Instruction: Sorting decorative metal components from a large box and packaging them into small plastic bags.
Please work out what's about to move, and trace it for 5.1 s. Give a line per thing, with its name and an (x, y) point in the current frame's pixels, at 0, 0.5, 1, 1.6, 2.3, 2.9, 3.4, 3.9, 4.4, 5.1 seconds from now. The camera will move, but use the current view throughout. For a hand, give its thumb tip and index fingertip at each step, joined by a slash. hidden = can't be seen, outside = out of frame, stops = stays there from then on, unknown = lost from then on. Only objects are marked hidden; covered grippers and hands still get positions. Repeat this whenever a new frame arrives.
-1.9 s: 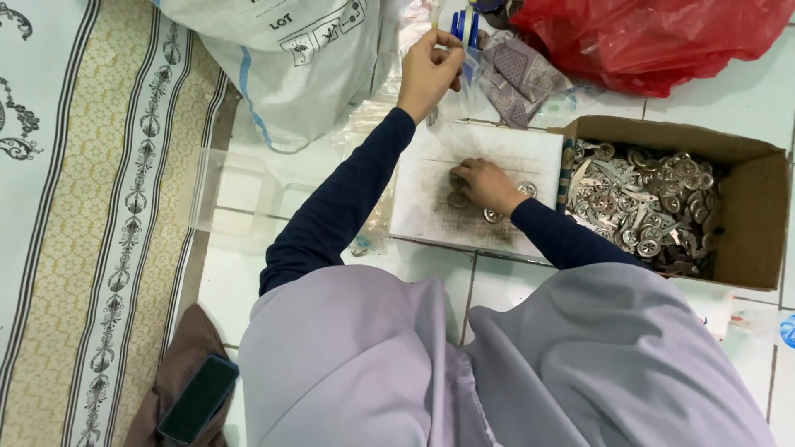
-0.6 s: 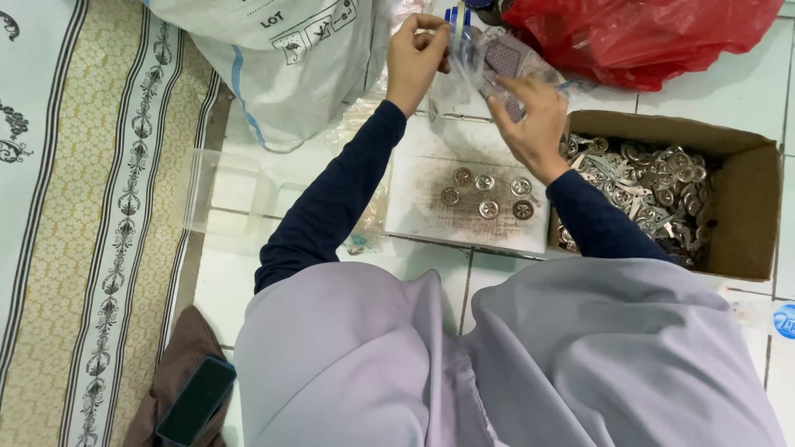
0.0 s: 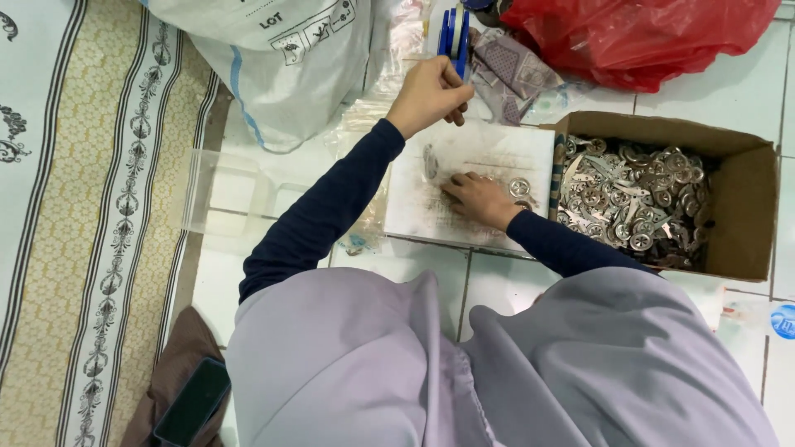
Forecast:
small clear plastic bag: (450, 134) (459, 139) (458, 132) (454, 126) (476, 103) (463, 101) (481, 131) (484, 127) (475, 134) (473, 96)
pair of round metal ornaments: (453, 189) (455, 190) (519, 111) (490, 80) hidden hidden hidden hidden hidden hidden
pair of round metal ornaments: (485, 203) (485, 203) (485, 203) (485, 203) (485, 203) (481, 198) (481, 199) (539, 94) (487, 108) hidden
left hand: (468, 94)/(455, 92) (471, 111)/(467, 108) (464, 103)/(468, 102) (456, 74)/(459, 70) (461, 58)/(467, 51) (446, 76)/(448, 69) (470, 106)/(474, 102) (469, 107)/(473, 103) (468, 96)/(473, 91) (448, 66)/(451, 60)
right hand: (457, 206)/(444, 184) (460, 202)/(454, 187) (517, 118)/(515, 113) (492, 86)/(490, 76) (506, 64)/(500, 45) (487, 227)/(464, 192) (488, 215)/(474, 198) (539, 93)/(541, 66) (494, 106)/(491, 99) (514, 75)/(507, 48)

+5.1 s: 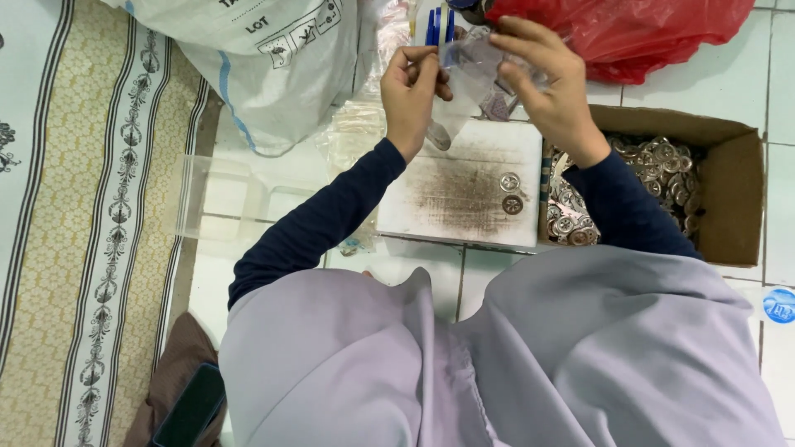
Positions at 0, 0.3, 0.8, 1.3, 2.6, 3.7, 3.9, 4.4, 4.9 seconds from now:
small clear plastic bag: (460, 89) (454, 84) (468, 148) (473, 150) (476, 118) (500, 77) (524, 64) (527, 66) (500, 76)
pair of round metal ornaments: (512, 194) (512, 194) (505, 195) (515, 196) (497, 99) hidden hidden hidden hidden
left hand: (433, 61)/(437, 54) (423, 66)/(425, 60) (484, 115)/(486, 110) (493, 117)/(498, 113) (477, 90)/(484, 84) (472, 36)/(481, 22) (443, 52)/(450, 47) (470, 102)/(469, 101) (471, 140)/(473, 129)
right hand: (499, 67)/(491, 40) (492, 170)/(498, 120) (514, 212)/(500, 192) (508, 212)/(504, 193) (501, 104)/(512, 100) (466, 139)/(462, 114) (486, 136)/(478, 101) (509, 82)/(490, 81) (479, 121)/(476, 125)

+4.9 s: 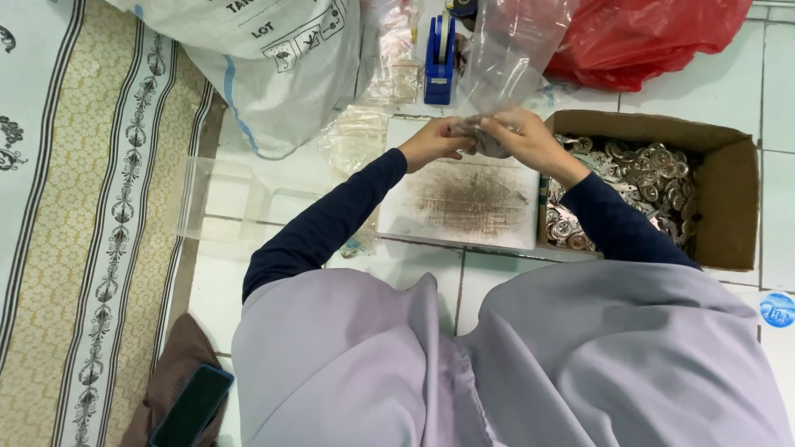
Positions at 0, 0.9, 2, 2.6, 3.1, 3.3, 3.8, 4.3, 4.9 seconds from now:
small clear plastic bag: (503, 82) (464, 94) (489, 90) (483, 89) (474, 126) (476, 123) (470, 130) (463, 149) (461, 155)
left hand: (473, 144)/(475, 133) (468, 144)/(470, 118) (476, 132)/(477, 130) (470, 114)/(476, 105) (461, 112)/(469, 103) (460, 114)/(470, 106) (455, 101)/(470, 96) (434, 112)/(451, 109) (441, 119)/(446, 100)
right hand: (482, 125)/(478, 130) (499, 132)/(498, 123) (501, 108)/(495, 116) (497, 111)/(489, 106) (497, 116)/(491, 114) (503, 112)/(494, 116) (511, 105)/(501, 97) (507, 114)/(501, 103) (504, 114)/(482, 107)

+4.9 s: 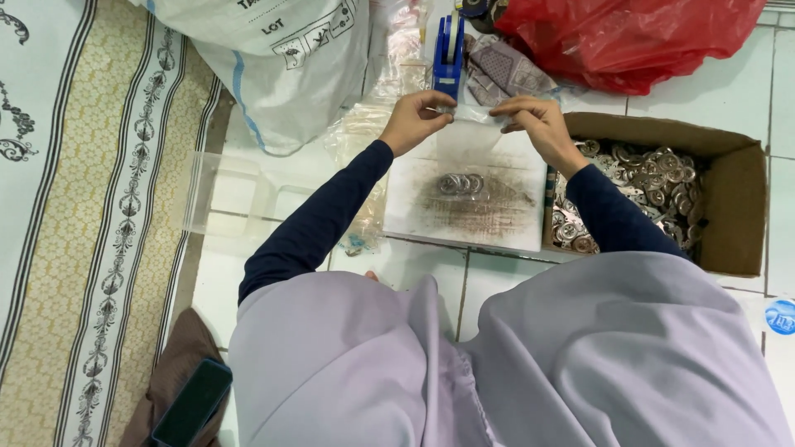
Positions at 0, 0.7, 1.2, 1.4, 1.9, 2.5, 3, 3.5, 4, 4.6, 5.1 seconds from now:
small clear plastic bag: (468, 154) (468, 157) (468, 157) (467, 158) (468, 159) (466, 162) (466, 164) (467, 162) (465, 170) stops
left hand: (450, 117)/(456, 99) (449, 123)/(453, 115) (446, 125)/(451, 122) (453, 130)/(453, 120) (449, 125)/(452, 118) (451, 130)/(458, 125) (449, 135)/(449, 133) (451, 136)/(453, 125) (453, 152)/(449, 145) (450, 147)/(452, 139) (459, 160)/(450, 152)
right hand: (513, 114)/(492, 107) (495, 117)/(491, 108) (505, 121)/(494, 118) (504, 122)/(491, 122) (498, 124)/(494, 116) (496, 132)/(488, 124) (495, 138)/(489, 136) (492, 137)/(481, 119) (488, 149)/(483, 148) (489, 145)/(484, 137) (488, 156)/(483, 151)

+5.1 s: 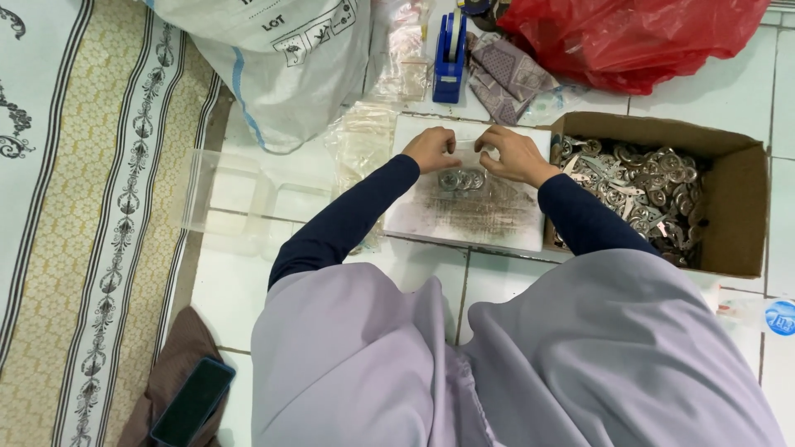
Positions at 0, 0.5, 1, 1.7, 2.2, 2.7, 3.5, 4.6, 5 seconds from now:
small clear plastic bag: (465, 171) (465, 169) (464, 172) (468, 159) (474, 144) (468, 148) (466, 141) (450, 164) (450, 163)
left hand: (458, 159)/(449, 152) (454, 151)/(452, 145) (450, 168)/(447, 160) (453, 150)/(450, 144) (468, 123)/(473, 125) (463, 123)/(470, 129) (462, 124)/(464, 126) (442, 142)/(439, 146) (442, 143)/(440, 144)
right hand: (486, 155)/(482, 150) (487, 148)/(486, 144) (481, 164)/(481, 157) (484, 148)/(483, 140) (493, 121)/(488, 110) (501, 129)/(480, 123) (484, 125)/(485, 122) (470, 75)/(474, 77) (468, 74)/(470, 77)

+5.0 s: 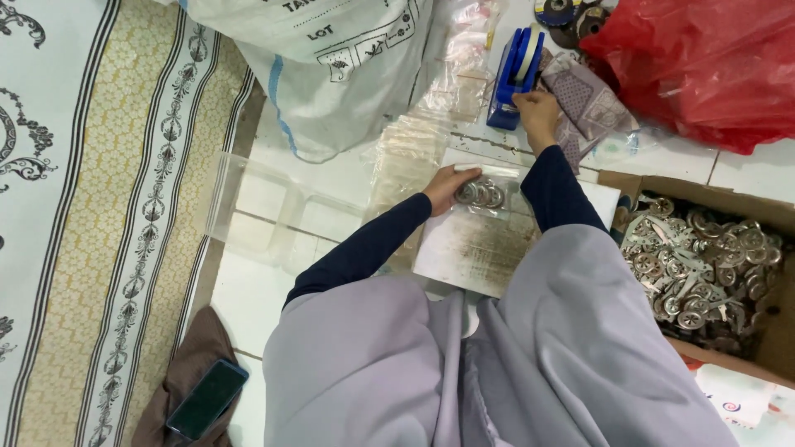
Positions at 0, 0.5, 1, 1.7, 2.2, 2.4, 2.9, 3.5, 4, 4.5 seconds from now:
small clear plastic bag: (484, 191) (482, 187) (479, 181) (479, 182) (479, 181) (481, 180) (487, 155) (486, 154) (500, 158) (500, 156)
strip of clear adhesive tape: hidden (519, 85) (502, 109) (500, 126) (509, 128) (514, 128) (530, 131) (495, 152) (500, 143) (504, 137)
left hand: (479, 171)/(476, 169) (473, 168)/(473, 172) (473, 161)/(471, 160) (472, 163)/(471, 162) (473, 162)/(471, 159) (474, 162)/(472, 158) (477, 137)/(473, 135) (480, 132)/(477, 141) (496, 133)/(495, 133) (496, 136)/(502, 138)
right hand: (515, 96)/(516, 98) (524, 81)/(519, 81) (494, 113)/(503, 116) (497, 119)/(501, 122) (514, 145)/(519, 142) (532, 133)/(531, 136) (535, 136)/(535, 126) (496, 163)/(496, 149) (503, 153)/(504, 140) (511, 152)/(532, 102)

